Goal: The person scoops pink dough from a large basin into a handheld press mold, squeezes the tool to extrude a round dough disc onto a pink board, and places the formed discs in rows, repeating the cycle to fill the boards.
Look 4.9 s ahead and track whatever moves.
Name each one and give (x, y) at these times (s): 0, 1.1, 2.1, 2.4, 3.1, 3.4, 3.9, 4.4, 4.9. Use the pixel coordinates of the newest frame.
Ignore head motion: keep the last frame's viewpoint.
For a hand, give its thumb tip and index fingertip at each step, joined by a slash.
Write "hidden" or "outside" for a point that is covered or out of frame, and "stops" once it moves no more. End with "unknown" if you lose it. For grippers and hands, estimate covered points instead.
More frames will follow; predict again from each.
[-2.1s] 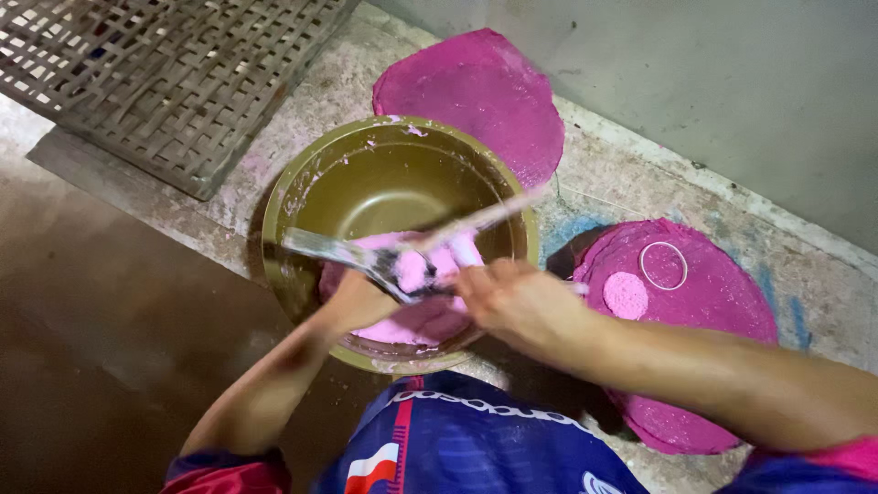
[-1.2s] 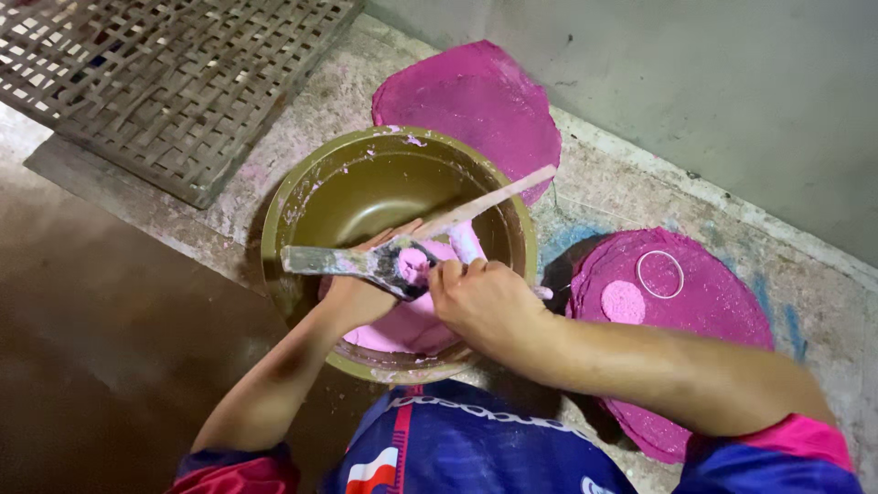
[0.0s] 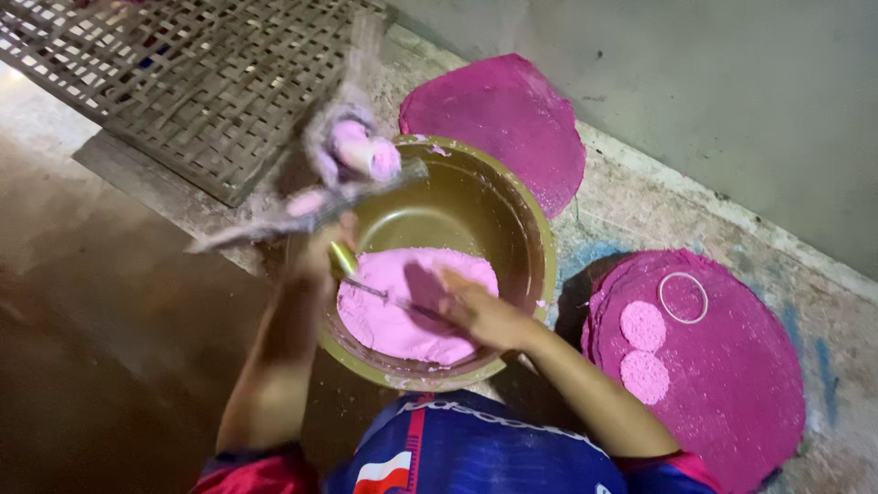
wooden dough press with brass tube: (333, 172) (469, 323) outside (876, 461) (827, 453) (742, 425) (712, 347) (714, 342) (701, 348)
thin dough scraper knife: (405, 305) (364, 298) stops
white ring mold: (683, 298) (683, 298) (683, 298) (683, 298) (669, 364) (661, 364) stops
stack of round pink mesh mats: (694, 360) (694, 360) (719, 379) (730, 369) (753, 354) stops
left hand: (343, 227)/(353, 234) (475, 367)/(489, 321) (631, 310)/(624, 288) (622, 364)/(589, 314) (657, 395)/(662, 319) (706, 301)/(774, 301) (634, 257)/(652, 258) (647, 258)/(661, 260) (638, 258)/(655, 263)
right hand: (439, 305)/(433, 247) (536, 397)/(506, 350) outside outside/(801, 466) outside/(778, 470) (785, 478)/(713, 485) (767, 380)/(734, 425) (769, 377)/(756, 416) (754, 377)/(736, 426)

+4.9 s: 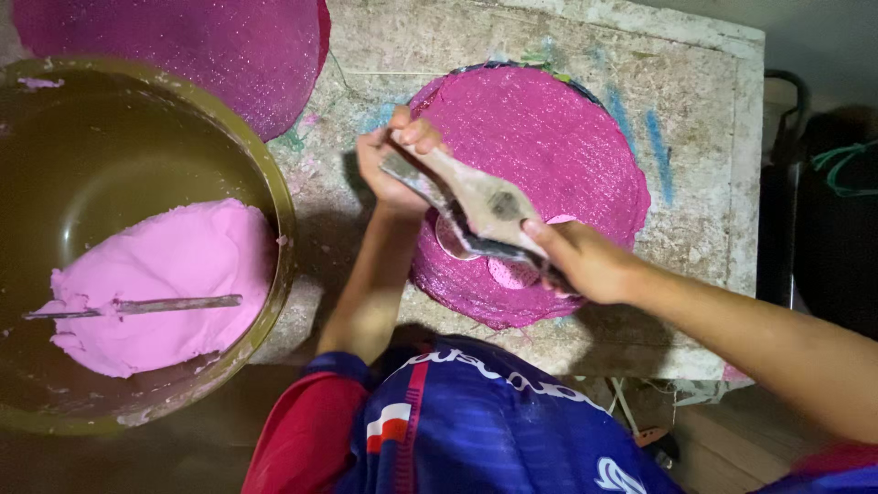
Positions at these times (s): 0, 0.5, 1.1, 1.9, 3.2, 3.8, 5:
wooden dough press with brass tube: (477, 209) (486, 186) (641, 196) (664, 225) (459, 190) (444, 178) (493, 156)
white ring mold: (460, 235) (460, 235) (468, 231) (449, 189) (449, 212) stops
left hand: (378, 125)/(396, 125) (371, 98)/(401, 103) (461, 269)/(465, 189) (430, 230)/(441, 214) (333, 121)/(372, 140) (310, 102)/(353, 125) (431, 213)/(427, 164)
right hand: (532, 220)/(538, 272) (538, 210)/(532, 221) (682, 274)/(598, 234) (691, 314)/(625, 251) (510, 206)/(522, 229) (488, 196)/(496, 206) (543, 191)/(538, 214)

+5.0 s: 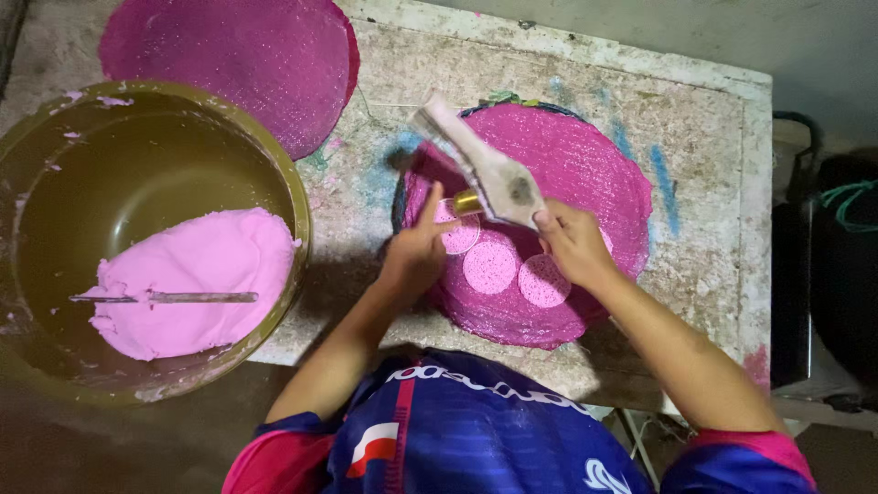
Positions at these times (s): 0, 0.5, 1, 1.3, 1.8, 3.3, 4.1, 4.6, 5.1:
wooden dough press with brass tube: (494, 178) (565, 208) (604, 222) (618, 229) (627, 236) (59, 363) outside outside outside
thin dough scraper knife: (167, 298) (167, 298) (167, 298) (167, 298) (167, 298) (167, 298) (196, 283) (179, 243) (254, 276)
white ring mold: (456, 226) (456, 226) (456, 226) (453, 227) (462, 193) (463, 186) stops
left hand: (436, 230)/(434, 184) (437, 263)/(456, 235) (441, 252)/(461, 220) (453, 255)/(442, 187) (466, 233)/(450, 147) (35, 422)/(104, 384) outside outside outside
right hand: (538, 211)/(536, 234) (602, 269)/(559, 259) (632, 288)/(583, 266) (642, 294)/(590, 281) (648, 308)/(591, 289) (182, 263)/(135, 257) (177, 305)/(155, 289) (134, 266)/(126, 251) (212, 308)/(219, 296)

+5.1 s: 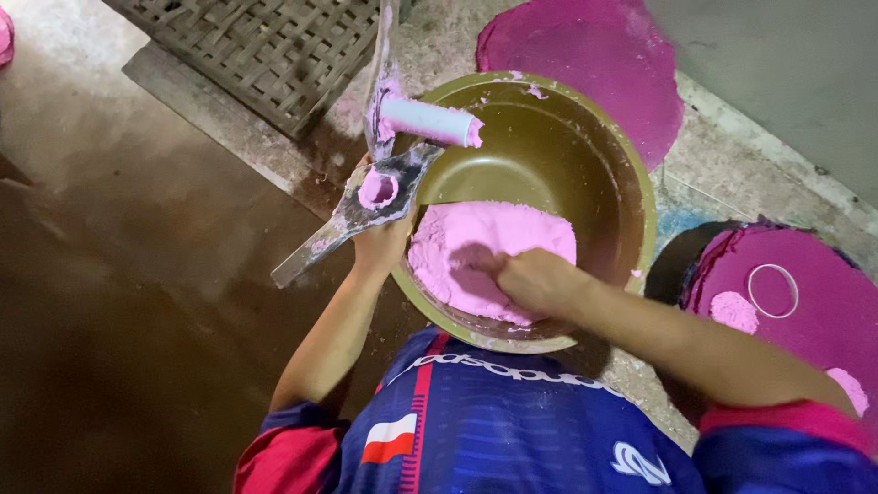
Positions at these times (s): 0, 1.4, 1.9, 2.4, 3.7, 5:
wooden dough press with brass tube: (384, 167) (462, 214) (443, 180) (475, 209) (461, 123) (496, 293)
thin dough scraper knife: (491, 265) (529, 242) (530, 226) (519, 231) (502, 195) (425, 261)
left hand: (411, 197)/(386, 157) (477, 234)/(475, 207) (451, 202)/(458, 194) (483, 220)/(488, 187) (464, 159)/(436, 91) (498, 326)/(507, 294)
right hand: (510, 286)/(510, 277) (580, 275)/(570, 251) (601, 272)/(588, 228) (549, 253)/(548, 225) (528, 214)/(521, 184) (570, 345)/(580, 280)

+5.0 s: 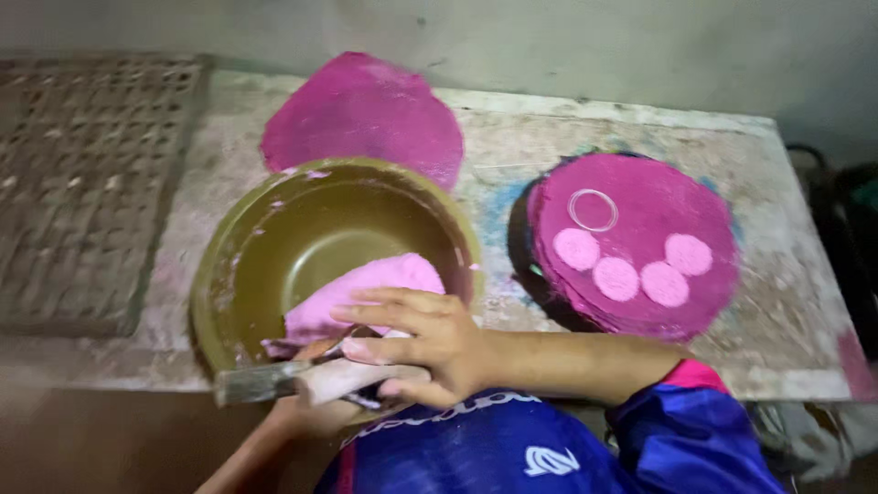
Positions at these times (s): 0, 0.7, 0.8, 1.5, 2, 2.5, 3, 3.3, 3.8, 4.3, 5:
wooden dough press with brass tube: (336, 377) (764, 268) (815, 275) (789, 245) (698, 249) (652, 237) (612, 234) (615, 215) (611, 228) (605, 216) (753, 217)
white ring mold: (593, 210) (593, 210) (593, 210) (593, 210) (593, 210) (593, 210) (593, 210) (593, 210) (593, 210) (593, 210) (578, 266)
left hand: (383, 391)/(379, 356) (589, 214)/(562, 170) (570, 199)/(533, 170) (568, 293)/(531, 258) (582, 272)/(576, 233) (566, 184)/(583, 176) (518, 194)/(530, 190) (536, 174)/(547, 175) (528, 181)/(544, 181) (529, 166)/(550, 170) (588, 287)/(577, 225)
right hand: (383, 397)/(343, 347) (805, 360)/(745, 287) (831, 362)/(772, 296) (799, 317)/(731, 276) (756, 307)/(678, 297) (718, 244)/(691, 294) (664, 235)/(670, 289) (667, 227)/(664, 253) (660, 237)/(667, 275) (650, 233)/(639, 246) (811, 257)/(742, 234)

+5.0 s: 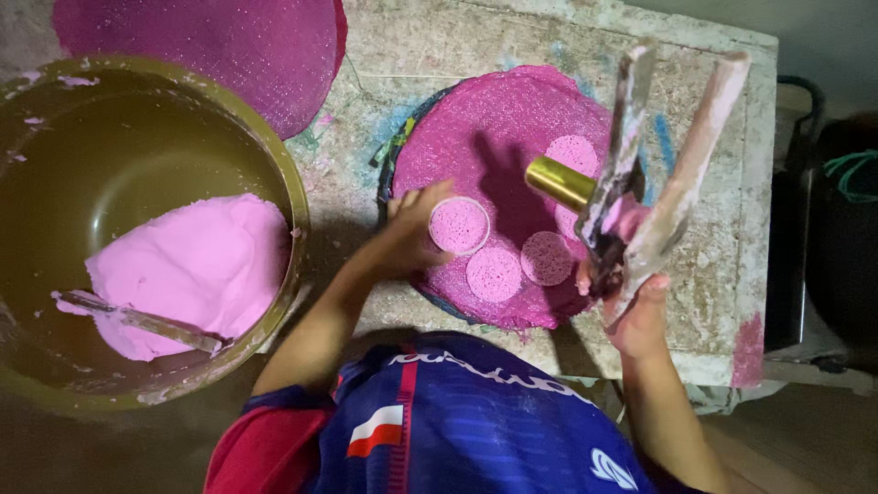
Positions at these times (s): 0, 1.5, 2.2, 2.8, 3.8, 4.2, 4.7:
wooden dough press with brass tube: (634, 213) (461, 172) (454, 157) (459, 154) (522, 134) (628, 182) (725, 264)
white ring mold: (458, 226) (452, 202) (452, 202) (452, 202) (452, 202) (459, 201) (556, 225)
left hand: (453, 258)/(453, 179) (334, 92)/(370, 112) (342, 73)/(368, 100) (353, 72)/(379, 96) (412, 207)/(409, 157) (454, 234)/(457, 151) (543, 262)/(602, 170)
right hand: (671, 287)/(623, 228) (517, 188)/(533, 229) (499, 182)/(510, 179) (505, 174)/(520, 190) (563, 187)/(542, 189) (661, 261)/(615, 242) (735, 352)/(682, 318)

